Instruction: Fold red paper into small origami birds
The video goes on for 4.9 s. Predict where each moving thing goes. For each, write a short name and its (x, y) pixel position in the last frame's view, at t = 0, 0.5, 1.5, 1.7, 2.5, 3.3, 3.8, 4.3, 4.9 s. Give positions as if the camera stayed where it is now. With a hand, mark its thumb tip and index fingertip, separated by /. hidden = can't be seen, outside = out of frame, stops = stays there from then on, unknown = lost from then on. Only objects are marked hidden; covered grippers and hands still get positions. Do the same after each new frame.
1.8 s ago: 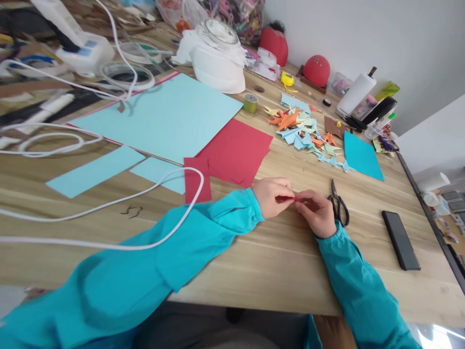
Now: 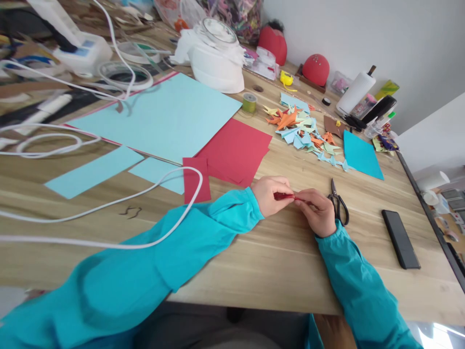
right hand: (297, 202)/(293, 200) (296, 201)/(292, 200) (294, 204)/(300, 190) (304, 198)/(301, 201) (296, 203)/(297, 196) (300, 197)/(302, 190) (306, 194)/(302, 199) (306, 196)/(305, 193) (295, 200)/(293, 197)

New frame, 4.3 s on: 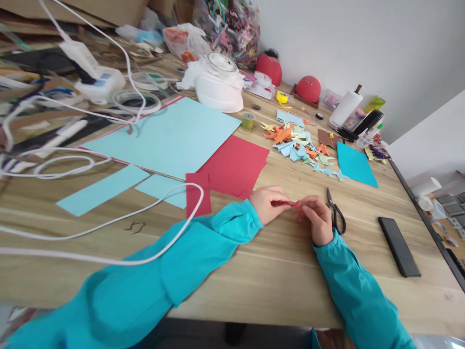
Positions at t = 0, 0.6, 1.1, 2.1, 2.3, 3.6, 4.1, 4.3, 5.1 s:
left hand: (292, 206)/(293, 204) (292, 207)/(293, 208) (291, 207)/(292, 209) (292, 207)/(294, 208) (293, 208)/(294, 206) (295, 201)/(289, 191) (296, 206)/(292, 196) (296, 210)/(290, 197) (295, 215)/(293, 199)
right hand: (303, 206)/(302, 203) (292, 210)/(290, 207) (293, 211)/(291, 211) (292, 212)/(291, 207) (292, 212)/(292, 211) (294, 212)/(294, 206) (296, 212)/(295, 205) (295, 212)/(294, 205) (294, 212)/(289, 207)

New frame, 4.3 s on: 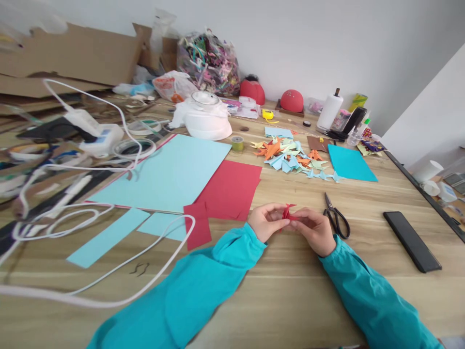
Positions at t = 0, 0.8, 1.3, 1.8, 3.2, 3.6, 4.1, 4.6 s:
small red origami bird: (288, 212) (284, 217) (284, 219) (286, 219) (285, 212) (284, 200) (284, 208) (287, 212)
black scissors: (333, 213) (333, 213) (333, 213) (333, 213) (336, 231) (318, 259) (311, 242) (303, 258)
left hand: (294, 222)/(287, 208) (294, 227)/(291, 210) (294, 227)/(292, 212) (289, 225)/(294, 211) (284, 216)/(292, 205) (283, 205)/(289, 192) (285, 214)/(293, 203) (287, 215)/(294, 209)
right hand: (291, 225)/(290, 217) (292, 224)/(286, 220) (294, 224)/(287, 219) (298, 223)/(289, 217) (335, 242)/(335, 227) (317, 261)/(301, 247) (308, 252)/(304, 234) (305, 253)/(290, 244)

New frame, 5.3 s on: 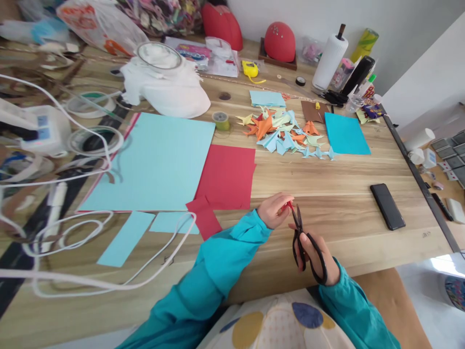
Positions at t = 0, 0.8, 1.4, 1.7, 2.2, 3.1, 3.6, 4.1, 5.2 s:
right hand: (301, 234)/(288, 228) (299, 233)/(287, 241) (297, 234)/(287, 236) (296, 233)/(287, 237) (297, 232)/(287, 238) (298, 232)/(288, 237) (298, 233)/(288, 240) (298, 232)/(293, 249) (297, 235)/(294, 249)

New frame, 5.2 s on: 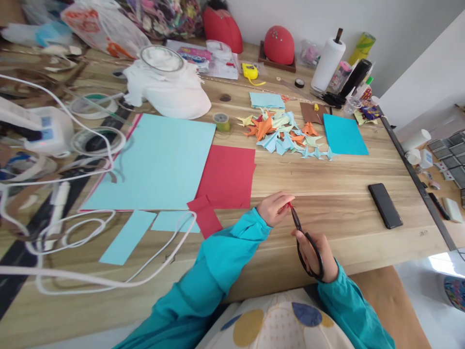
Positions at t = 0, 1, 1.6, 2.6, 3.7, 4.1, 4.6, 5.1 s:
black scissors: (302, 237) (304, 246) (300, 242) (301, 242) (301, 242) (300, 243) (300, 242) (304, 242)
right hand: (296, 233)/(293, 247) (305, 241)/(289, 230) (301, 238)/(286, 230) (300, 238)/(288, 236) (297, 237)/(291, 252) (297, 236)/(287, 245) (297, 235)/(287, 240) (303, 234)/(291, 235)

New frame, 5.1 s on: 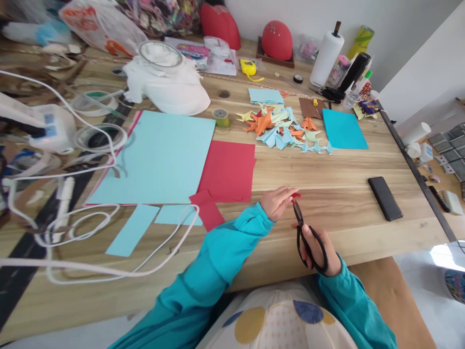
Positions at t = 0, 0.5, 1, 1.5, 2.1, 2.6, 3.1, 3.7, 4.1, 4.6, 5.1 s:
small red origami bird: (295, 196) (292, 196) (294, 200) (295, 202) (295, 203) (294, 203) (294, 202) (294, 205) (290, 195) (286, 186) (280, 182)
black scissors: (304, 233) (308, 234) (312, 239) (313, 240) (313, 241) (312, 241) (312, 241) (312, 242) (330, 224) (332, 186) (337, 193)
left hand: (292, 198)/(300, 191) (294, 203)/(293, 195) (295, 204)/(296, 203) (296, 206)/(296, 208) (295, 206)/(297, 207) (295, 207)/(297, 207) (295, 207)/(297, 207) (295, 209)/(297, 208) (287, 194)/(293, 197) (283, 185)/(289, 186) (281, 184)/(281, 183)
right hand: (303, 224)/(291, 227) (307, 227)/(292, 227) (312, 229)/(294, 232) (312, 231)/(294, 233) (311, 234)/(295, 235) (310, 233)/(295, 235) (310, 233)/(295, 237) (310, 232)/(296, 242) (317, 218)/(321, 211) (328, 193)/(328, 188) (281, 187)/(282, 182)

